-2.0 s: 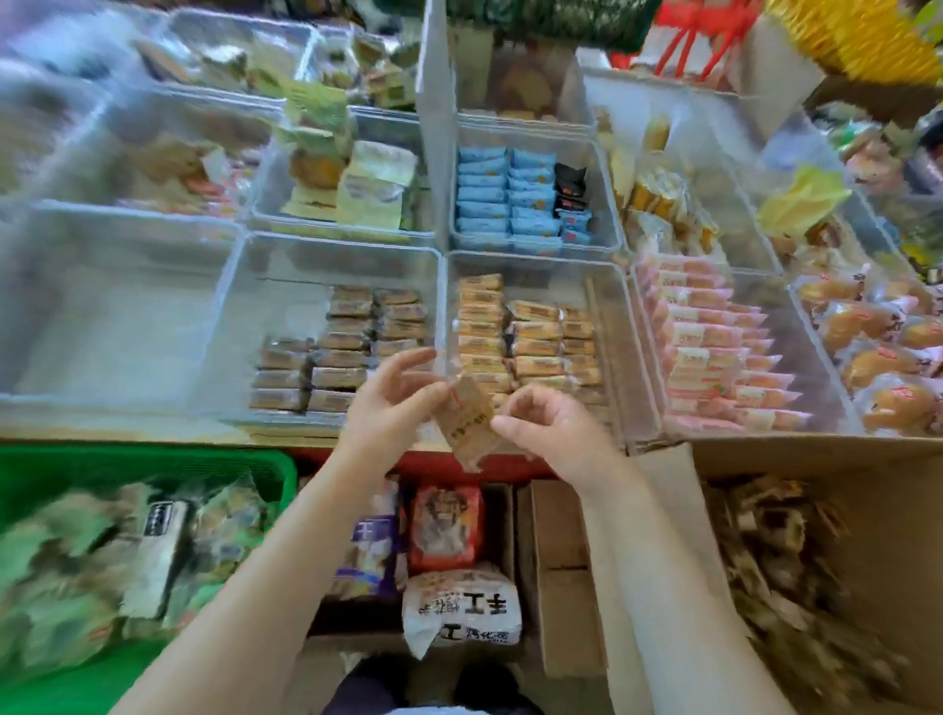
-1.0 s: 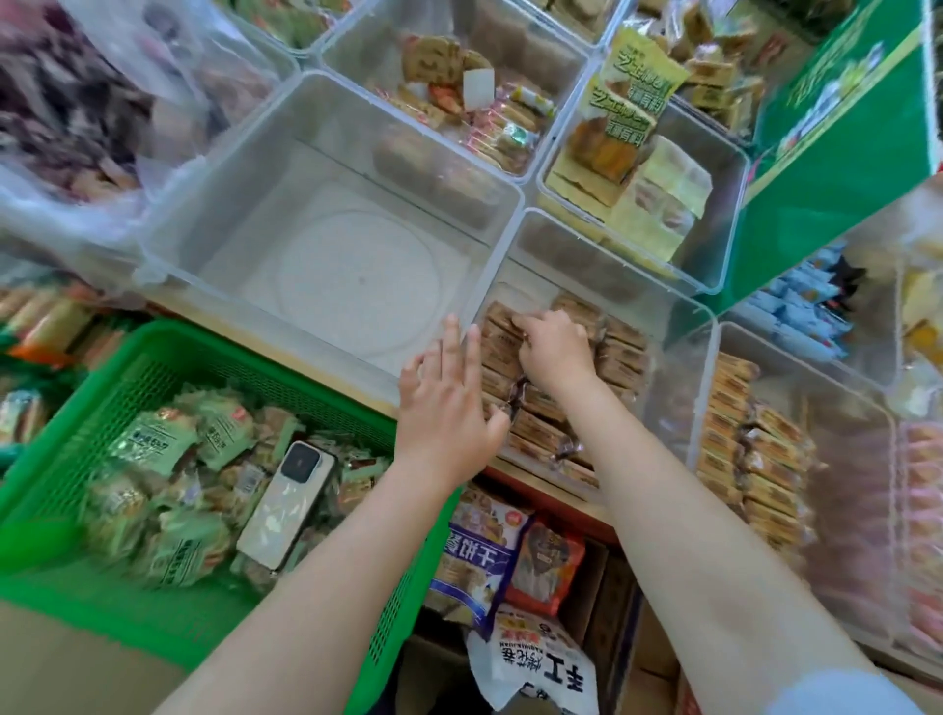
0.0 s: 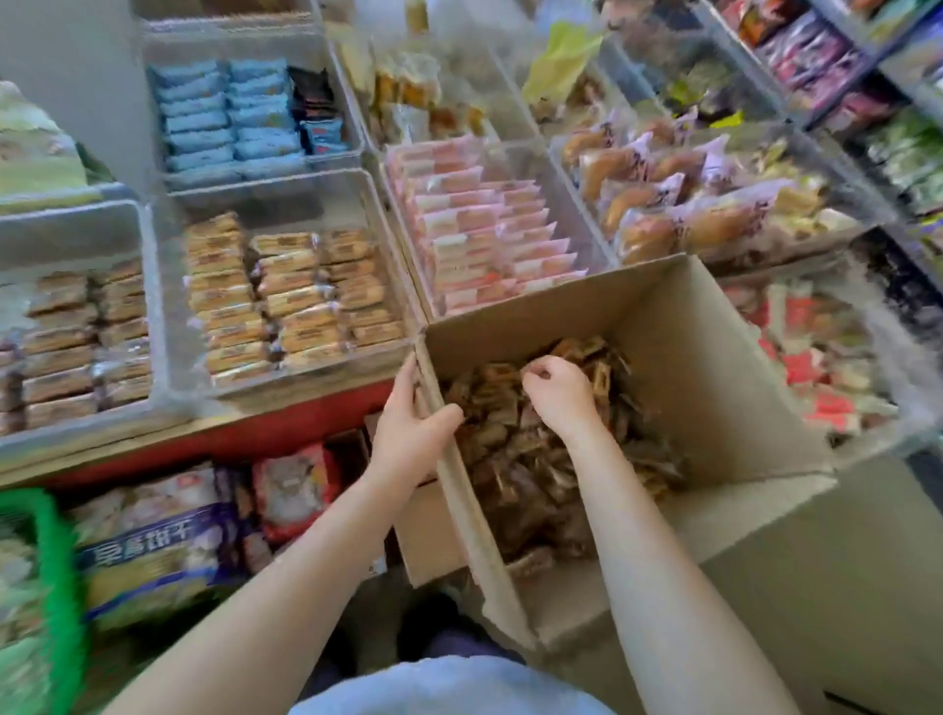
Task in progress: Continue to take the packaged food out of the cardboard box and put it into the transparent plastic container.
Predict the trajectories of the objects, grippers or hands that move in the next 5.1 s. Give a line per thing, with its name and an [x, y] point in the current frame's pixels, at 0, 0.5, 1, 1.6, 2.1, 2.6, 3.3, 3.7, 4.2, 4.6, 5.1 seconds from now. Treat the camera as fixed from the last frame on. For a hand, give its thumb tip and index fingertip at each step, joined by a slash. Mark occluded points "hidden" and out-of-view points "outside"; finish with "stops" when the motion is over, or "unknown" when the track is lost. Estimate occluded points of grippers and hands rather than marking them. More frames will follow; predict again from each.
brown wrapped cake packet: hidden hidden [493, 348] [168, 334] outside outside outside stops
left hand: [458, 407]/[415, 348] [450, 412]/[427, 348] [441, 337]/[421, 314] [48, 335]/[111, 364] outside outside [181, 335]/[196, 339] [455, 384]/[427, 332] [442, 396]/[438, 347] [444, 394]/[444, 345] [426, 336]/[387, 294]
right hand: [527, 372]/[518, 375] [465, 458]/[473, 446] [511, 322]/[495, 321] [141, 306]/[180, 336] outside outside [249, 328]/[212, 343] [532, 372]/[517, 375] [446, 414]/[467, 389] [445, 440]/[455, 427] [463, 315]/[428, 338]

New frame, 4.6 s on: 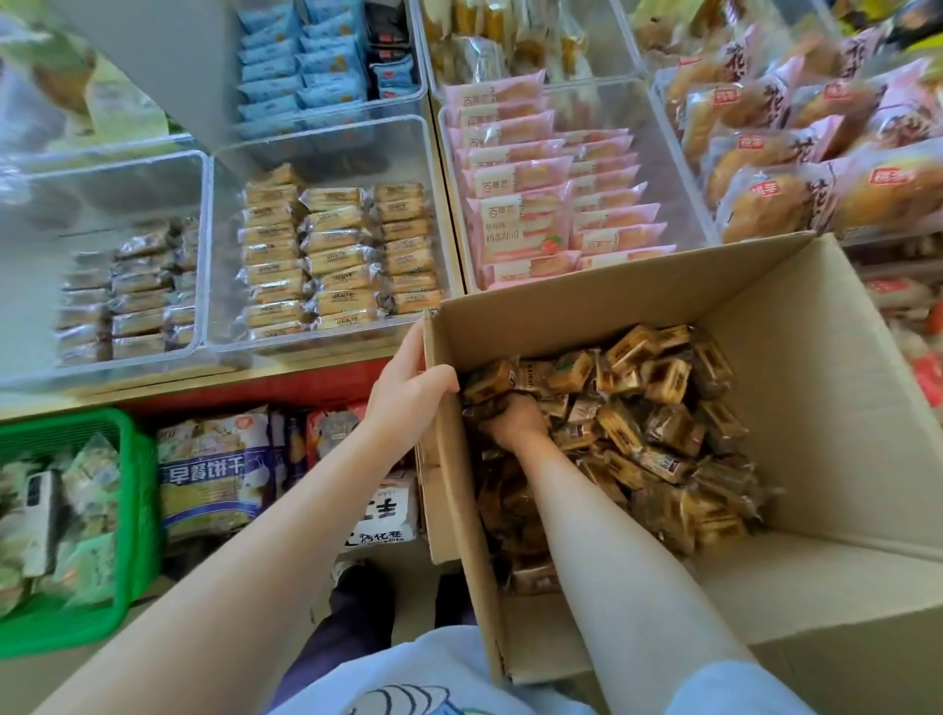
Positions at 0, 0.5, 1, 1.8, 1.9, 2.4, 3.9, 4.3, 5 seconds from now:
brown wrapped cake packet: hidden [502, 328] [126, 316] [56, 211] [83, 229] [84, 241] hidden hidden hidden
left hand: [454, 383]/[465, 326] [419, 317]/[395, 263] [84, 282]/[100, 277] outside outside outside [486, 318]/[475, 275] [465, 308]/[476, 285] [296, 280]/[269, 248]
right hand: [481, 423]/[495, 410] [477, 295]/[433, 318] [103, 298]/[126, 316] [64, 226]/[66, 205] [86, 236]/[88, 213] [98, 237]/[96, 234] [606, 358]/[606, 359] [576, 374]/[592, 376] [426, 215]/[427, 221]

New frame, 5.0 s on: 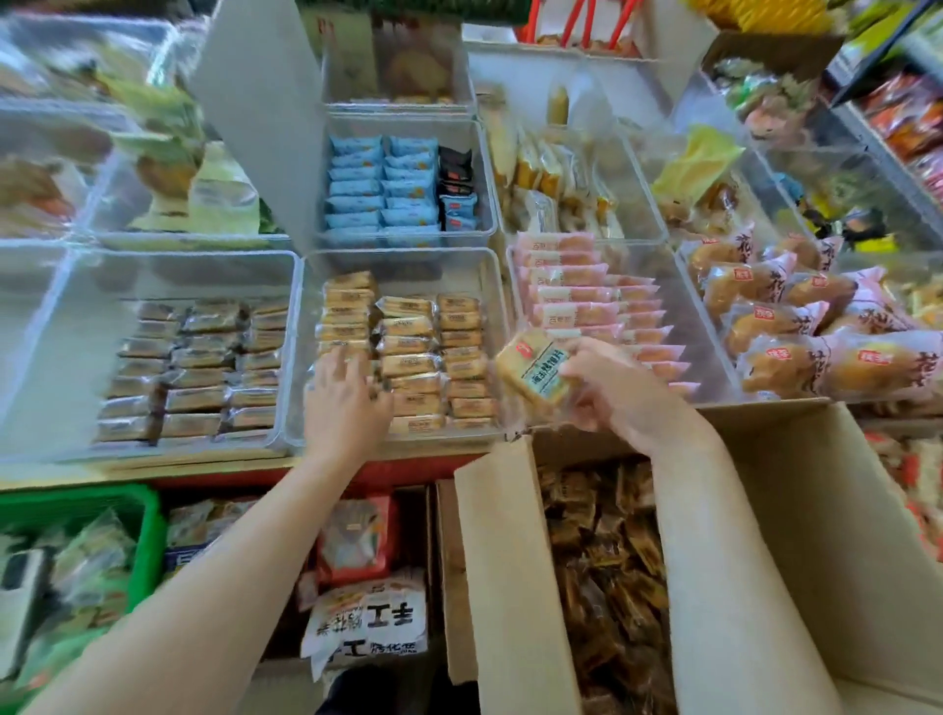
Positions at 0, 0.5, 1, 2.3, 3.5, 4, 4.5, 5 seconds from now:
yellow wrapped cake packet: [533, 369] [405, 288] [398, 298] [406, 292] stops
golden wrapped cake packet: hidden hidden hidden hidden [468, 440] [339, 408] [227, 389] [132, 412]
left hand: [381, 384]/[356, 350] [358, 386]/[344, 349] [356, 384]/[344, 350] [580, 441]/[563, 410] [436, 442]/[438, 437] [323, 415]/[341, 416] [150, 429]/[168, 416] [35, 471]/[59, 469]
right hand: [545, 362]/[536, 362] [423, 298]/[411, 280] [386, 301]/[400, 288] [625, 481]/[636, 461] [492, 405]/[411, 447] [349, 418]/[343, 439] [238, 386]/[237, 399] [145, 411]/[143, 419]

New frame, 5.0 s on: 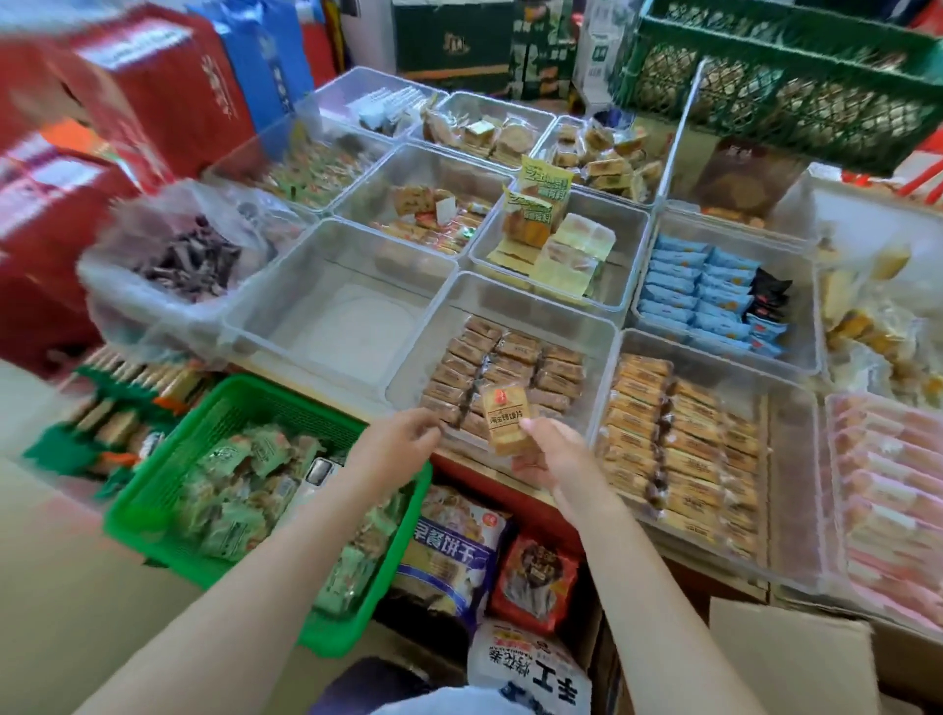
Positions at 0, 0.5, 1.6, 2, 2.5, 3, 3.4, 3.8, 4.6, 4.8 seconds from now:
golden wrapped cake packet: [507, 417] [368, 335] [359, 389] hidden hidden hidden hidden hidden hidden hidden
yellow wrapped cake packet: hidden hidden hidden hidden hidden hidden hidden [779, 660] [663, 509] [523, 460]
left hand: [433, 430]/[440, 434] [310, 358]/[317, 345] [309, 360]/[319, 362] [355, 361]/[364, 360] [883, 673]/[827, 615] [837, 683]/[830, 625] [782, 637]/[782, 598] [789, 630]/[775, 578] [638, 505]/[664, 490] [506, 455]/[528, 436]
right hand: [519, 422]/[508, 425] [369, 349]/[382, 335] [373, 377]/[371, 383] [389, 344]/[388, 339] outside outside/[826, 688] [734, 648]/[742, 606] [826, 650]/[789, 646] [693, 534]/[689, 520] [512, 472]/[510, 463]

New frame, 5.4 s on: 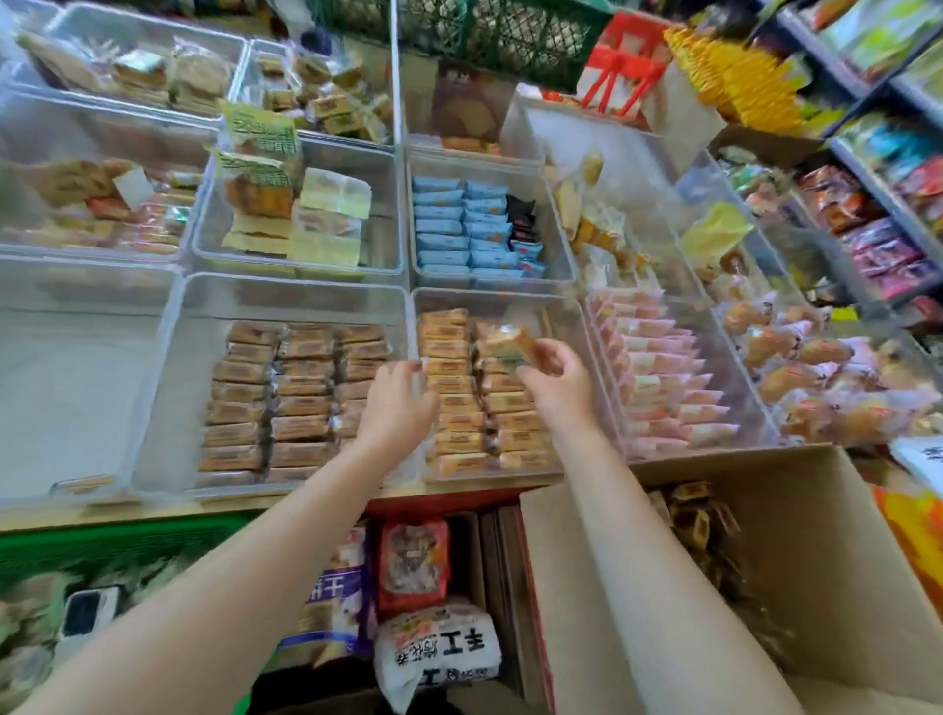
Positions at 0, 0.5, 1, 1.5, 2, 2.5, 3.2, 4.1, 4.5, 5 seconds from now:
yellow wrapped cake packet: [507, 346] [510, 307] [490, 321] stops
brown wrapped cake packet: hidden hidden hidden hidden hidden [669, 509] [245, 473] [82, 392] [258, 425] [199, 468]
left hand: [434, 386]/[420, 353] [467, 379]/[452, 341] [467, 379]/[451, 342] [480, 393]/[460, 368] [617, 486]/[638, 463] [632, 472]/[632, 459] [135, 468]/[147, 456] [10, 470]/[38, 466] [165, 479]/[167, 429] [157, 488]/[181, 468]
right hand: [523, 363]/[529, 337] [517, 308]/[519, 289] [496, 317]/[519, 316] [624, 376]/[612, 369] [593, 564]/[598, 555] [689, 489]/[667, 473] [240, 457]/[243, 456] [81, 398]/[90, 382] [256, 448]/[259, 420] [205, 468]/[202, 459]

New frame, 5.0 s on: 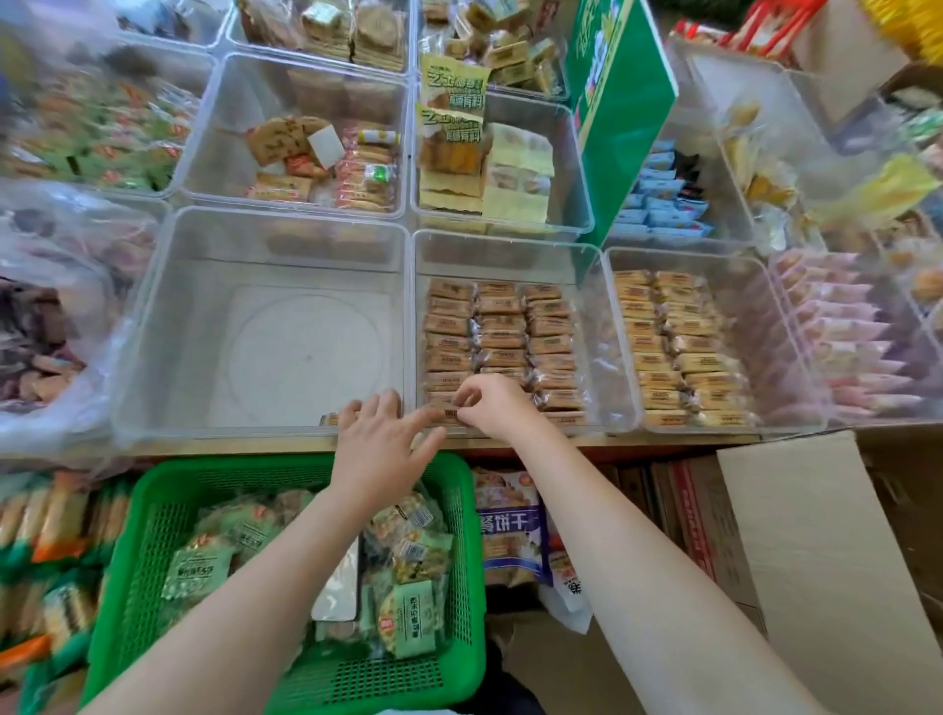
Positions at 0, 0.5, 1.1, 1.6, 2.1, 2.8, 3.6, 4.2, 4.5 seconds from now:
brown wrapped cake packet: [446, 408] [528, 414] [528, 414] [528, 414] [528, 414] [528, 414] [465, 404] hidden hidden
brown wrapped cake packet: hidden hidden hidden hidden [904, 495] [648, 373] [571, 360] [450, 391] [456, 391]
left hand: [442, 423]/[439, 407] [677, 445]/[664, 432] [852, 517]/[835, 444] [851, 517]/[832, 442] outside/[862, 424] [549, 389]/[552, 362] [487, 417]/[477, 405] [457, 476]/[459, 423] [464, 460]/[466, 416]
right hand: [460, 408]/[451, 400] [781, 419]/[756, 413] [815, 571]/[801, 552] [811, 608]/[786, 571] [933, 486]/[892, 491] [644, 394]/[653, 361] [576, 371]/[574, 355] [465, 394]/[449, 377] [476, 401]/[456, 377]

